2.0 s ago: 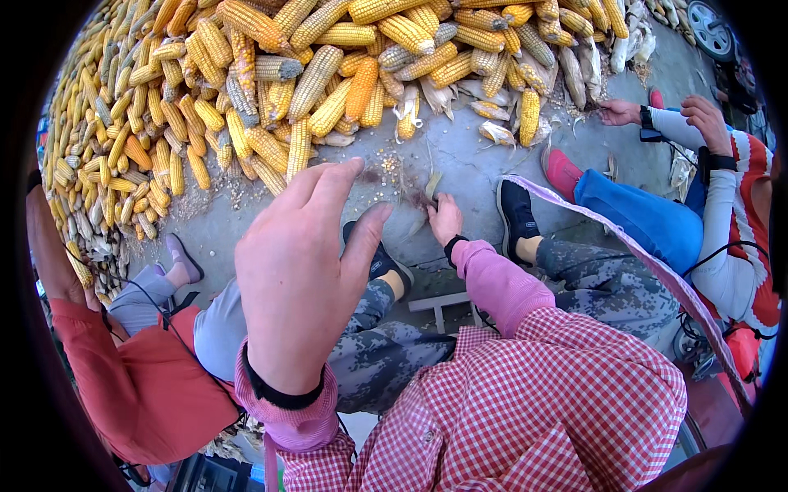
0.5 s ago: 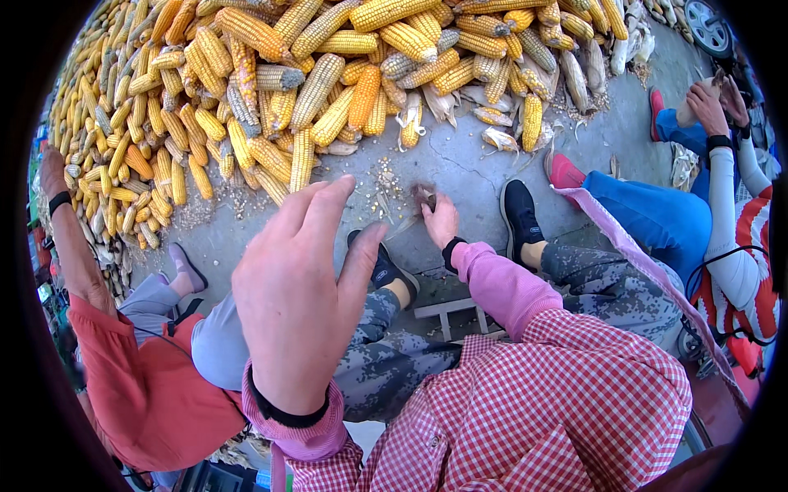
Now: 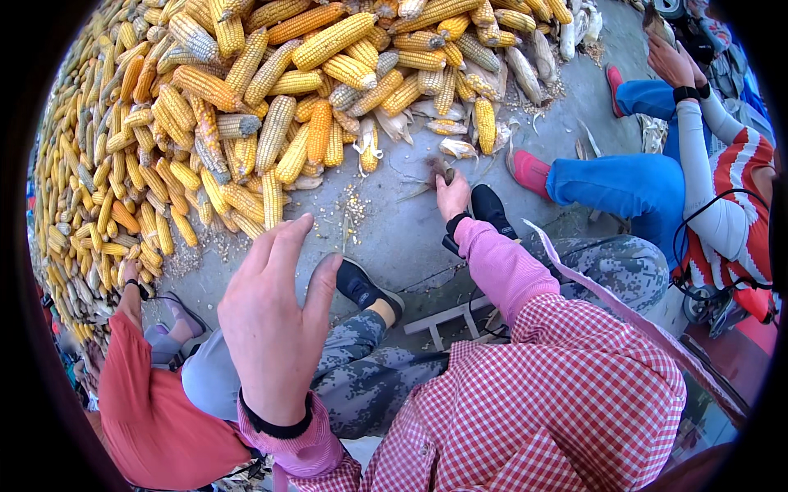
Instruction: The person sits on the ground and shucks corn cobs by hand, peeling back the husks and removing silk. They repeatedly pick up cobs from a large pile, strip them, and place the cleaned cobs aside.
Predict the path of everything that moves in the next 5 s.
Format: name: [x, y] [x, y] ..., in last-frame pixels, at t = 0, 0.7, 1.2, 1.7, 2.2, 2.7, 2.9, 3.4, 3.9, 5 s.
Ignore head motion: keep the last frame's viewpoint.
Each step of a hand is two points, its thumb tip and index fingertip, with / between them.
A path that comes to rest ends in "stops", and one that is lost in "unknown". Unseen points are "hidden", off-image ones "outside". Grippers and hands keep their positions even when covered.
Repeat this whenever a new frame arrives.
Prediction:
clump of brown corn silk and husk scraps: [440, 170] [340, 211] [339, 238] [353, 207] [354, 200] [430, 163] [426, 146] [356, 169] [289, 172] [625, 347]
left hand: [329, 263]/[304, 223] [327, 259]/[301, 216] [304, 264]/[280, 231] [303, 272]/[277, 239] [311, 269]/[287, 235] [323, 263]/[299, 227] [337, 249]/[315, 219] [385, 222]/[342, 209] [307, 214]/[301, 184] [344, 264]/[349, 223]
right hand: [437, 177]/[448, 175] [358, 217]/[357, 207] [351, 241]/[343, 235] [369, 209]/[364, 196] [373, 210]/[368, 194] [438, 173]/[443, 161] [424, 157]/[426, 143] [362, 199]/[368, 146] [362, 239]/[354, 214] [636, 349]/[627, 338]

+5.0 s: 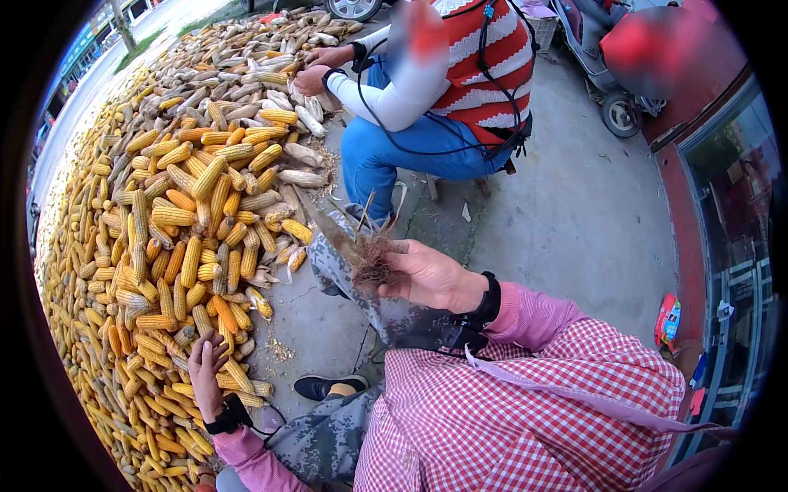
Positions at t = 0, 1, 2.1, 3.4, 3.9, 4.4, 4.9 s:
clump of brown corn silk and husk scraps: [367, 261] hidden hidden hidden hidden hidden [499, 178]
short yellow corn cob: [259, 302] [259, 302] [259, 302] hidden hidden [256, 307] [224, 272]
left hand: [206, 342]/[211, 330] [201, 331]/[205, 326] [162, 350]/[162, 345] [272, 292]/[267, 283] [268, 304]/[262, 292] [247, 308]/[250, 312] [193, 282]/[200, 276]
right hand: [381, 250]/[363, 254] [308, 141]/[272, 181] [186, 229]/[179, 244] [209, 188]/[201, 203] [203, 196]/[196, 211] [202, 203]/[193, 216] [198, 219]/[191, 226]

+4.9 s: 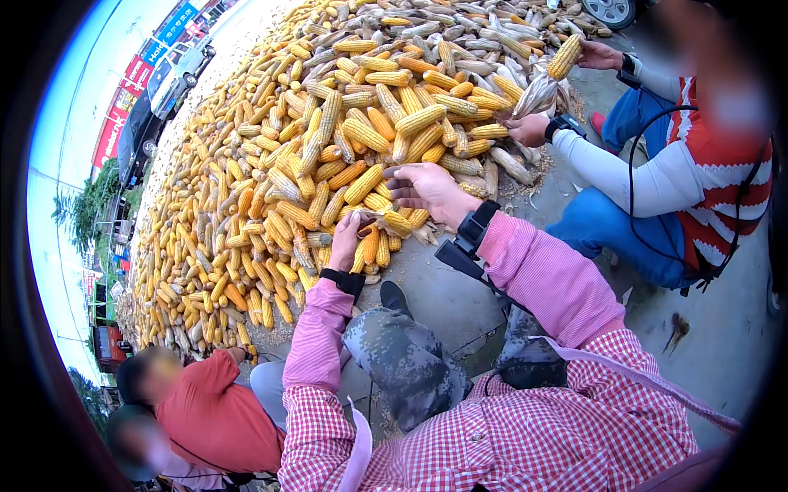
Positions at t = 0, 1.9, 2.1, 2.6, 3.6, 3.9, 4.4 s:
short yellow corn cob: [395, 224] [373, 224] [370, 228] [338, 231] [345, 232] [352, 219] [432, 329]
pale corn husk strips: hidden [336, 185] [364, 195] [313, 199] [298, 218] [294, 216] [288, 221]
left hand: [358, 215]/[368, 212] [358, 193]/[366, 192] [360, 196]/[371, 197] [332, 202]/[346, 201] [319, 215]/[327, 209] [316, 219]/[325, 212] [307, 219]/[316, 215]
right hand: [398, 175]/[387, 176] [373, 205]/[374, 214] [368, 218]/[372, 218] [354, 237]/[351, 211] [358, 237]/[362, 222] [360, 215]/[368, 218] [438, 324]/[446, 317]

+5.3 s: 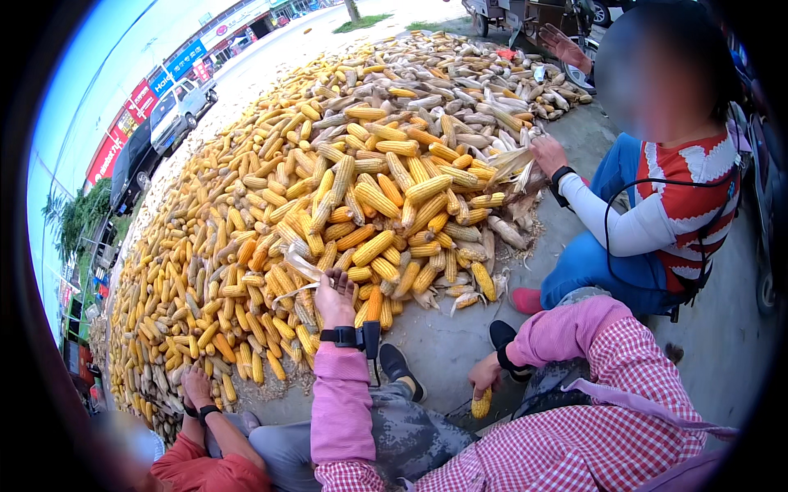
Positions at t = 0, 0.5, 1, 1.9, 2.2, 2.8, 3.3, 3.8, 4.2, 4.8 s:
short yellow corn cob: [481, 399] [442, 358] [477, 392] hidden hidden hidden hidden hidden hidden hidden
pale corn husk strips: [303, 271] [297, 277] [304, 265] [375, 240] [402, 235] [497, 237] [435, 177] [654, 361] [643, 376] [643, 376]
left hand: [321, 275]/[328, 272] [317, 280]/[325, 279] [331, 272]/[338, 273] [384, 261]/[397, 266] [413, 268]/[419, 267] [424, 319]/[419, 314] [419, 323]/[414, 317] [408, 321]/[403, 319] [383, 303]/[384, 304] [356, 308]/[358, 306]
right hand: [473, 401]/[484, 395] [442, 365]/[454, 367] [472, 395]/[484, 390] [382, 253]/[391, 262] [404, 260]/[409, 262] [546, 293]/[539, 306] [557, 279]/[532, 289] [671, 385]/[660, 394] [674, 379]/[674, 380] [491, 350]/[468, 351]

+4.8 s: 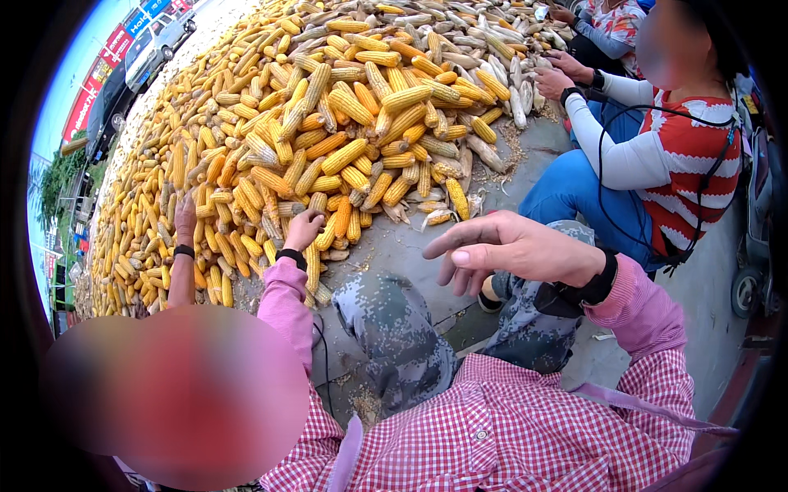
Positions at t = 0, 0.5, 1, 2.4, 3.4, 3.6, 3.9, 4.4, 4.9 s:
left hand: [323, 216]/[326, 215] [375, 222]/[354, 205] [386, 215]/[363, 201] [371, 198]/[366, 184] [366, 206]/[357, 193] [370, 201]/[363, 186] [378, 195]/[373, 196] [390, 196]/[381, 191] [385, 196]/[376, 188]
right hand: [460, 253]/[433, 254] [431, 141]/[416, 143] [438, 136]/[423, 141] [431, 334]/[440, 335] [427, 200]/[428, 205] [424, 197]/[423, 203] [413, 209]/[413, 216] [420, 206]/[422, 214] [424, 187]/[427, 184]

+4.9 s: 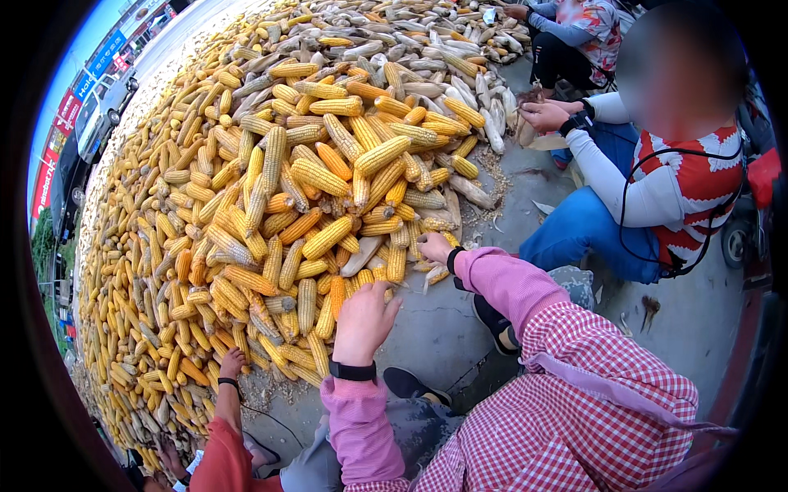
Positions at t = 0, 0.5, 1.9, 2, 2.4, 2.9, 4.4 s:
long yellow corn cob: [382, 226] [382, 226] [359, 264] [368, 276] [374, 276] [366, 285] [458, 339]
left hand: [399, 300]/[385, 290] [387, 303]/[373, 291] [319, 254]/[284, 242] [318, 252]/[289, 240] [315, 250]/[335, 238] [308, 261]/[328, 254] [315, 270]/[314, 255]
right hand: [417, 247]/[418, 241] [394, 235]/[405, 211] [400, 265]/[385, 271] [402, 280]/[386, 285] [398, 307]/[393, 297] [394, 318]/[385, 301] [444, 330]/[439, 325]

